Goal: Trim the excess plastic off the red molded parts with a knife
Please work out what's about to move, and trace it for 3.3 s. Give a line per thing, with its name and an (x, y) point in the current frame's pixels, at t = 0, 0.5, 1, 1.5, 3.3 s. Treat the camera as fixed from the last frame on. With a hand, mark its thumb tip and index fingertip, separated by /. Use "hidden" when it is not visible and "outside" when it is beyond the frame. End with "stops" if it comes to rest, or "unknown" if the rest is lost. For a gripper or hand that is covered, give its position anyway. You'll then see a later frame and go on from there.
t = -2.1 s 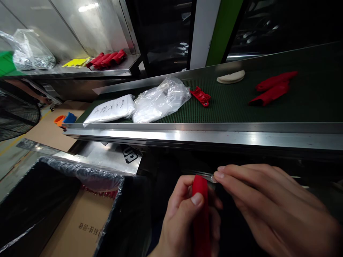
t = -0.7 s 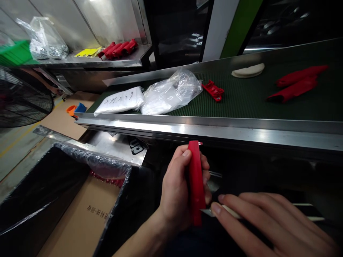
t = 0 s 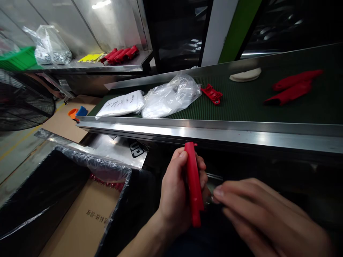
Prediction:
red molded plastic shell: (193, 184) (207, 202) (200, 197) (202, 203) (204, 216)
white-handled trimming knife: (214, 197) (251, 164) (245, 170) (244, 155) hidden
left hand: (186, 151)/(196, 159) (232, 201)/(216, 185) (229, 189)/(208, 183) (227, 202)/(209, 190) (207, 192)/(221, 196)
right hand: (230, 209)/(213, 196) (229, 158)/(222, 162) (248, 182)/(226, 166) (248, 173)/(234, 157) (273, 175)/(282, 154)

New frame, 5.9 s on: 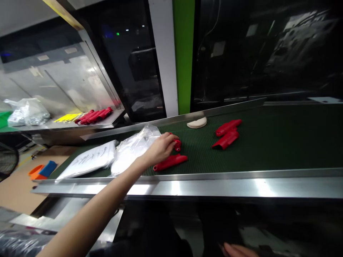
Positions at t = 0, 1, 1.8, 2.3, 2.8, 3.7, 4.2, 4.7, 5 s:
red molded plastic shell: (176, 144) outside outside outside outside outside outside outside outside
white-handled trimming knife: hidden hidden (169, 255) outside outside outside outside outside outside
left hand: (175, 146)/(182, 141) outside/(196, 235) outside outside outside outside (135, 249)/(147, 251) outside/(144, 256) outside

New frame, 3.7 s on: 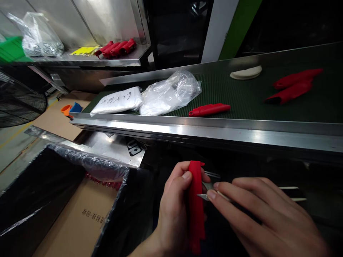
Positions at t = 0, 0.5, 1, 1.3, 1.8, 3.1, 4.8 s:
red molded plastic shell: (196, 206) (190, 191) (187, 192) (197, 198) (201, 201) (193, 232) (184, 181)
white-handled trimming knife: (221, 196) (220, 213) (229, 194) (228, 175) (237, 178) (241, 188) (211, 214)
left hand: (188, 170)/(201, 174) (184, 159)/(195, 162) (198, 166)/(193, 165) (223, 194)/(207, 187) (231, 210)/(213, 203) (191, 190)/(222, 212) (175, 149)/(187, 142)
right hand: (233, 211)/(210, 199) (230, 223)/(205, 218) (248, 207)/(233, 195) (239, 188)/(221, 175) (245, 182)/(228, 169) (254, 207)/(230, 198) (221, 225)/(196, 217)

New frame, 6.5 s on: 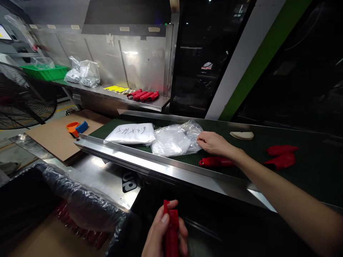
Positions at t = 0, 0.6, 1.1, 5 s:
red molded plastic shell: (217, 162) (217, 162) (217, 162) (209, 154)
red molded plastic shell: (171, 232) (181, 214) (207, 245) hidden
small clear plastic bag: hidden (204, 242) outside hidden
left hand: (168, 209)/(176, 202) (200, 211)/(187, 199) (205, 256)/(198, 213) unknown
right hand: (193, 143)/(198, 144) (211, 216)/(211, 231) (214, 248)/(209, 255) (217, 163)/(215, 162)

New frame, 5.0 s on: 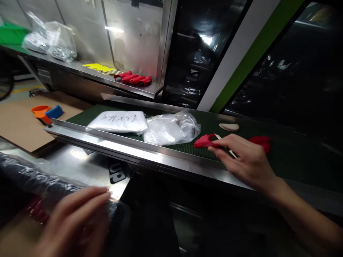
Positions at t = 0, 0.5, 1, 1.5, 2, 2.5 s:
red molded plastic shell: (206, 141) (157, 210) (159, 209) (177, 215) (206, 232) (215, 225)
small clear plastic bag: hidden hidden (188, 129) (203, 230) (216, 234) (205, 228)
right hand: (214, 149)/(211, 148) (191, 138)/(190, 139) (187, 133)/(190, 135) (209, 215)/(210, 231) (216, 230)/(209, 223) outside/(242, 254)

